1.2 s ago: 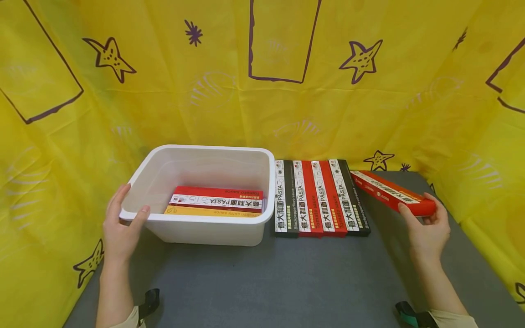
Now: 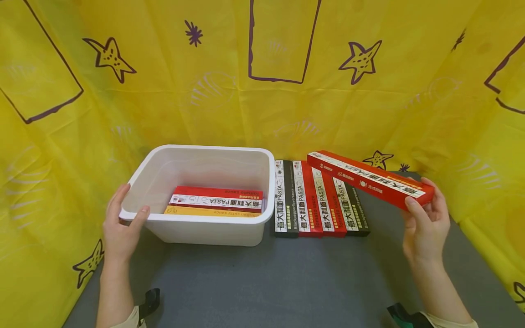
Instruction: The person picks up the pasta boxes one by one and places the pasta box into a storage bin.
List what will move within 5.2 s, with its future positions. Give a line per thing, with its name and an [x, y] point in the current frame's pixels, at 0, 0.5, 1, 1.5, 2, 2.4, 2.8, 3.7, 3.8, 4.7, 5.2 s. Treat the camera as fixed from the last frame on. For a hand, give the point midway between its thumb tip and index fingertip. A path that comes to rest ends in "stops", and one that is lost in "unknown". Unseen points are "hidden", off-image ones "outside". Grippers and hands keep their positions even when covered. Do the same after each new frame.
red pasta box: [370, 179] [343, 173] [313, 177] [290, 181] [272, 182] [260, 185] [252, 189] [236, 188] [235, 188] [214, 199] [214, 199]
right hand: [417, 188] [400, 178] [371, 178] [340, 176] [316, 175] [292, 176] [277, 179] [267, 178] [265, 178] [264, 178] [274, 180]

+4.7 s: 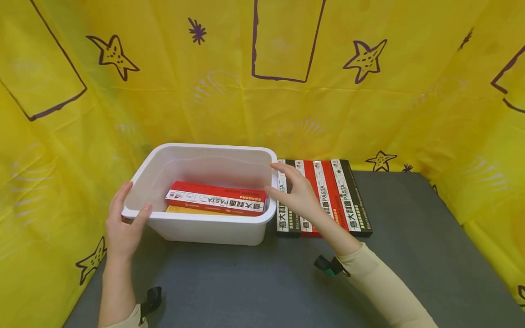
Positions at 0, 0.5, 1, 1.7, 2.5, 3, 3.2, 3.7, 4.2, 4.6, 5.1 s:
right hand: [267, 177] [277, 179] [293, 182] [322, 192] [353, 206] [355, 212] [356, 213] [356, 214] [357, 214] [361, 215] [359, 221]

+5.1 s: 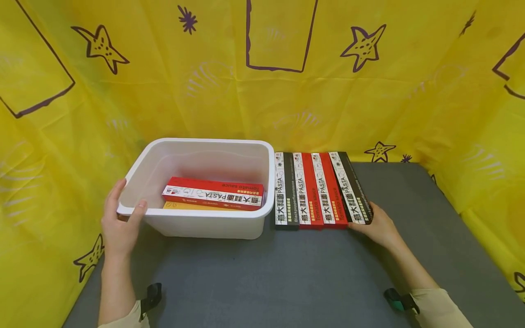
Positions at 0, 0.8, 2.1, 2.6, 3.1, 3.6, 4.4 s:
black pasta box: [350, 187] [352, 187] [360, 182] [363, 182] [361, 174] [334, 165] [278, 186]
right hand: [357, 214] [361, 214] [374, 197] [377, 195] [386, 190] [376, 182] [331, 180]

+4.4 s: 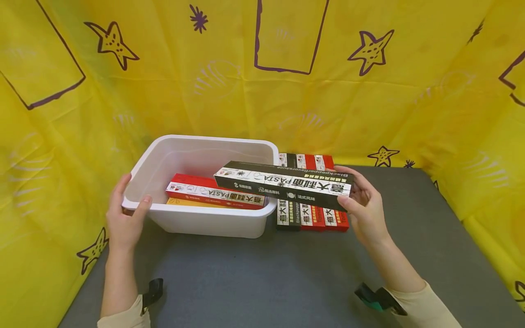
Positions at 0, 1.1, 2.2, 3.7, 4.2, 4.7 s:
black pasta box: [284, 185] [251, 191] [214, 200] stops
red pasta box: [335, 217] [335, 217] [335, 217] [335, 217] [335, 217] [331, 189]
right hand: [335, 181] [280, 175] [271, 189] [325, 195] [335, 203] [336, 208]

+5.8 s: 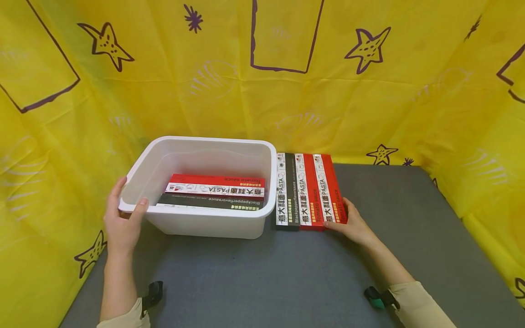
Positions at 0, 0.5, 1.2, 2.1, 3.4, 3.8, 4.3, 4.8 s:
red pasta box: [330, 188] [331, 188] [330, 189] [334, 188] [347, 186] [352, 186] [355, 179] [343, 174]
right hand: [333, 210] [336, 211] [329, 216] [339, 210] [359, 197] [369, 195] [381, 192] [384, 188]

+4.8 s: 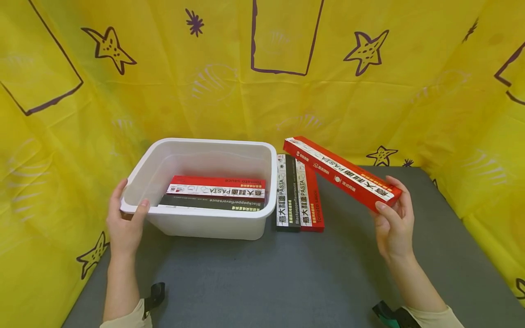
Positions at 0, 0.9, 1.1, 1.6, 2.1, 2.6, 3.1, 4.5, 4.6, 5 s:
red pasta box: [342, 174] [296, 180] [286, 179] [271, 180] [259, 190] [252, 191] [245, 192] [216, 194] [210, 200] [210, 200]
right hand: [383, 188] [343, 185] [332, 182] [317, 178] [298, 178] [289, 177] [285, 177] [268, 189] [268, 189] [279, 189]

